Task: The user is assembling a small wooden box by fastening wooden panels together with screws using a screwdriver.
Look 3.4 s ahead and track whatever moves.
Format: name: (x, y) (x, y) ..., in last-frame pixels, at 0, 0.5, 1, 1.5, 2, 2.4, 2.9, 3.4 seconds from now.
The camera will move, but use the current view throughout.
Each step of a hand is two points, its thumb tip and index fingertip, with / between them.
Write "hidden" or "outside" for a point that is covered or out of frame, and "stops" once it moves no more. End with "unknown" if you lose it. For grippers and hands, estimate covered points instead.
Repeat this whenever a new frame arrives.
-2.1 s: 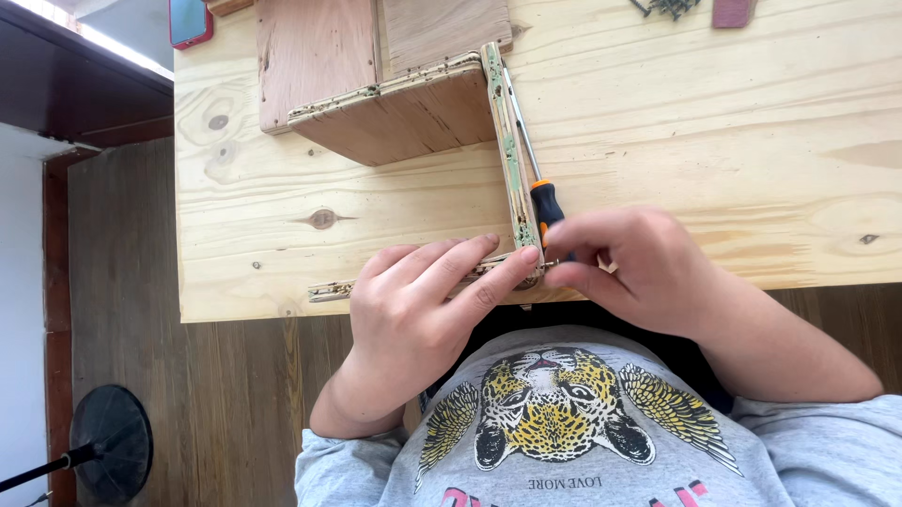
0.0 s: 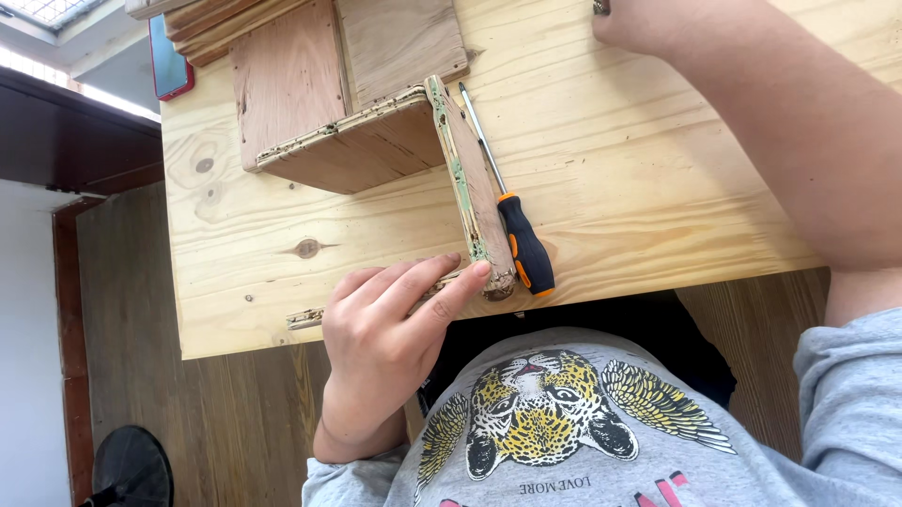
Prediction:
black and orange screwdriver: (506, 197) (506, 197) (506, 197) (506, 197) (506, 197) (506, 197) (587, 172) (766, 253)
small black screw: hidden hidden (562, 79) (509, 266) (505, 269) stops
left hand: (449, 282)/(483, 269) (454, 278)/(481, 267) (457, 279)/(477, 269) (446, 278)/(478, 263) (448, 281)/(476, 266) (445, 282)/(476, 269) (443, 284)/(472, 272) (451, 289)/(468, 281)

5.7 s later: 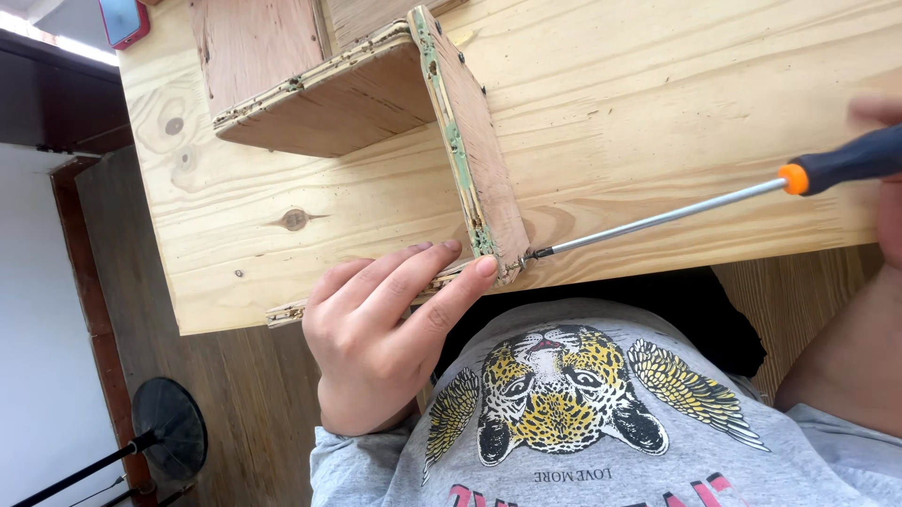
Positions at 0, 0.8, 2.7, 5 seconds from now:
black and orange screwdriver: (791, 179) hidden (778, 190) (852, 191)

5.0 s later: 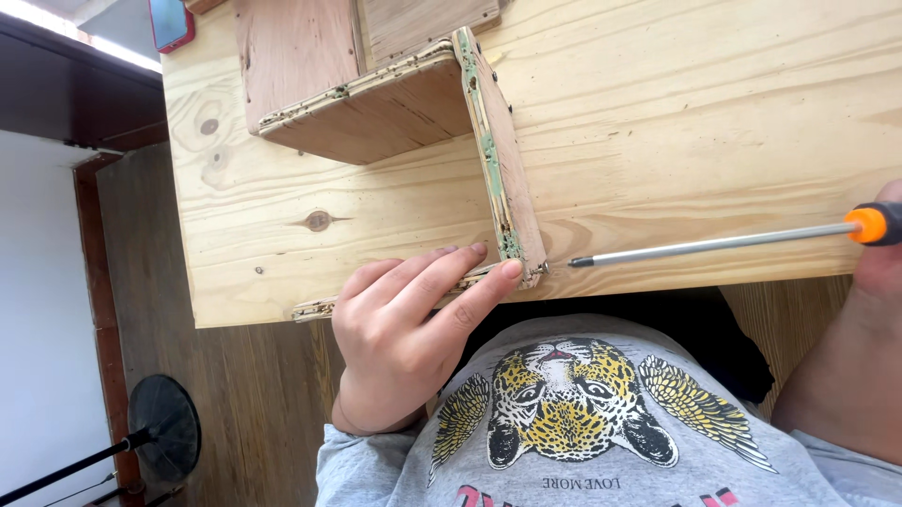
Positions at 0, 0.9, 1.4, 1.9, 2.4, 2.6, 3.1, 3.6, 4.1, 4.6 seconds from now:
black and orange screwdriver: (860, 225) (840, 230) (764, 139) (706, 86) stops
small black screw: hidden hidden hidden hidden hidden hidden (597, 253) (597, 244) (579, 248) (562, 254)
left hand: (501, 278)/(516, 274) (506, 277)/(522, 272) (499, 283)/(519, 274) (496, 297)/(509, 291) (467, 305)/(524, 301) (489, 298)/(532, 286) (527, 270)/(557, 257) (529, 257)/(549, 254) (536, 254)/(552, 246) (504, 264)/(525, 251)
right hand: outside outside/(881, 207) outside (751, 7)/outside outside outside (609, 257)/(597, 252) (613, 236)/(599, 247) (592, 233)/(592, 250) (561, 262)/(573, 233)

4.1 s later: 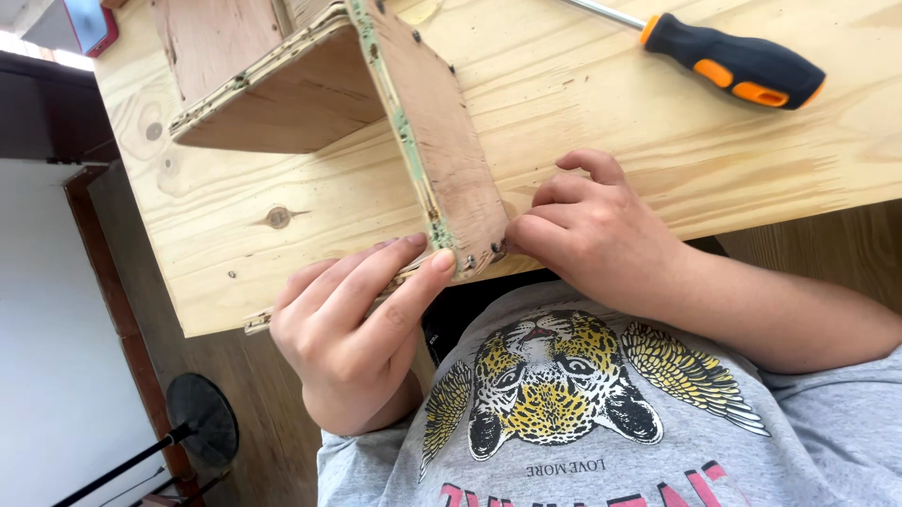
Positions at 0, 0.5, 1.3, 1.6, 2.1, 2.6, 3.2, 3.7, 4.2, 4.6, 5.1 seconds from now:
black and orange screwdriver: (651, 31) (651, 31) (651, 31) (651, 31) (651, 31) (651, 31) (651, 31) (644, 24) (699, 140) (735, 215) (735, 212)
small black screw: (506, 242) (494, 248) hidden hidden hidden hidden (494, 253) (486, 251) (486, 251) (491, 248) (492, 245)
left hand: (430, 271)/(449, 259) (395, 286)/(412, 271) (358, 289)/(395, 285) (347, 288)/(398, 281) (366, 291)/(398, 281) (366, 289)/(402, 278) (362, 286)/(401, 280) (381, 290)/(401, 281) (390, 278)/(414, 270) (381, 283)/(417, 270) (382, 280)/(418, 268)
right hand: (522, 223)/(525, 240) (500, 253)/(508, 223) (511, 238)/(514, 237) (513, 238)/(519, 240) (511, 238)/(515, 239) (509, 236)/(518, 243) (502, 236)/(506, 241) (692, 87)/(712, 26) unknown

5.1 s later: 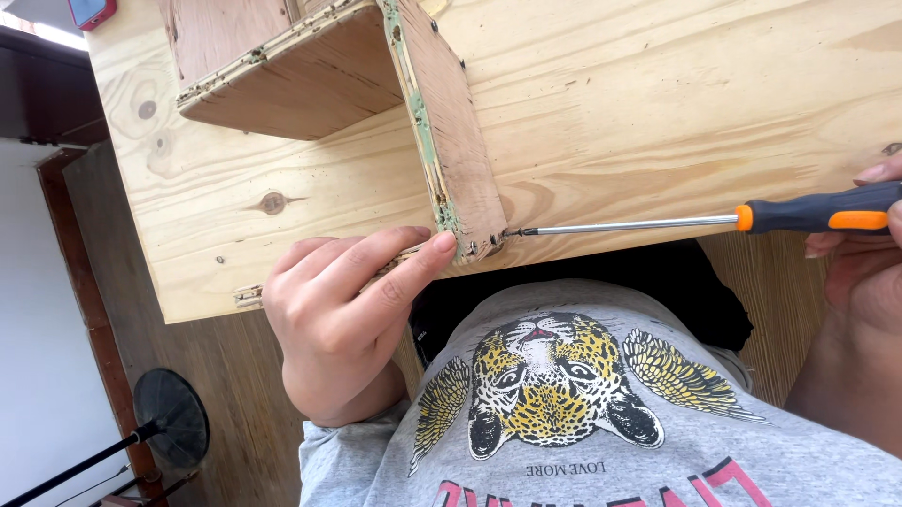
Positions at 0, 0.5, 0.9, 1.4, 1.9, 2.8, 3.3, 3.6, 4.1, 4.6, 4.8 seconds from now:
black and orange screwdriver: (743, 217) (744, 215) (744, 216) (746, 200) (748, 186) (749, 166) (749, 174) (748, 179) (744, 176) (739, 173) (736, 172)
left hand: (410, 254)/(448, 244) (413, 251)/(449, 242) (416, 250)/(449, 242) (420, 251)/(450, 243) (418, 254)/(452, 246) (423, 253)/(452, 244) (429, 253)/(451, 247) (423, 255)/(451, 247) (426, 252)/(452, 246) (420, 252)/(448, 249) (430, 253)/(448, 249)
right hand: (898, 205)/(864, 179) outside/(862, 177) outside/(862, 176) unknown

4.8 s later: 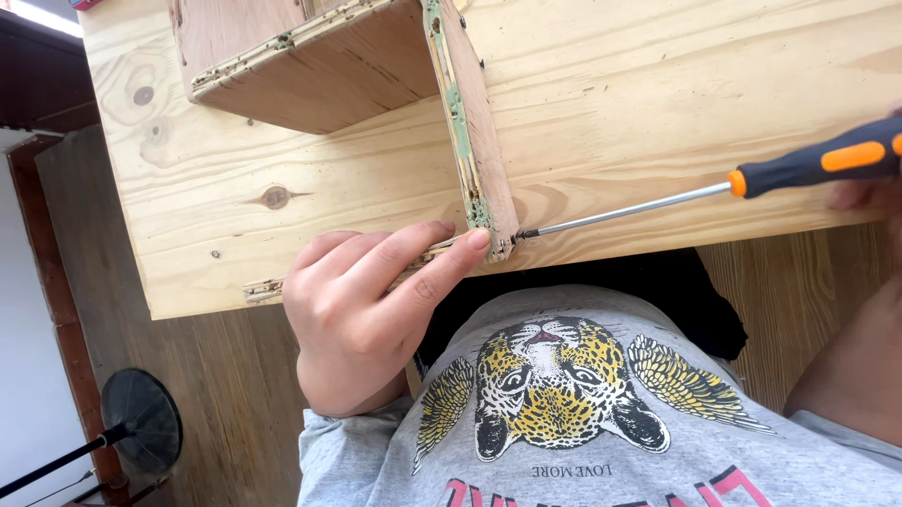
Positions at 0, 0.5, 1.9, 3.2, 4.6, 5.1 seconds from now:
black and orange screwdriver: (736, 183) (733, 189) (735, 198) (876, 124) outside outside
U-shaped plywood box assembly: (465, 123) (465, 123) (465, 123) (454, 87) (395, 177) (395, 177)
left hand: (461, 245)/(481, 241) (452, 244)/(476, 246) (437, 252)/(466, 252) (482, 229)/(527, 76) (248, 345)/(206, 349) (386, 318)/(379, 288)
right hand: (901, 144)/(862, 126) outside/(851, 133) outside/(876, 134) outside outside outside

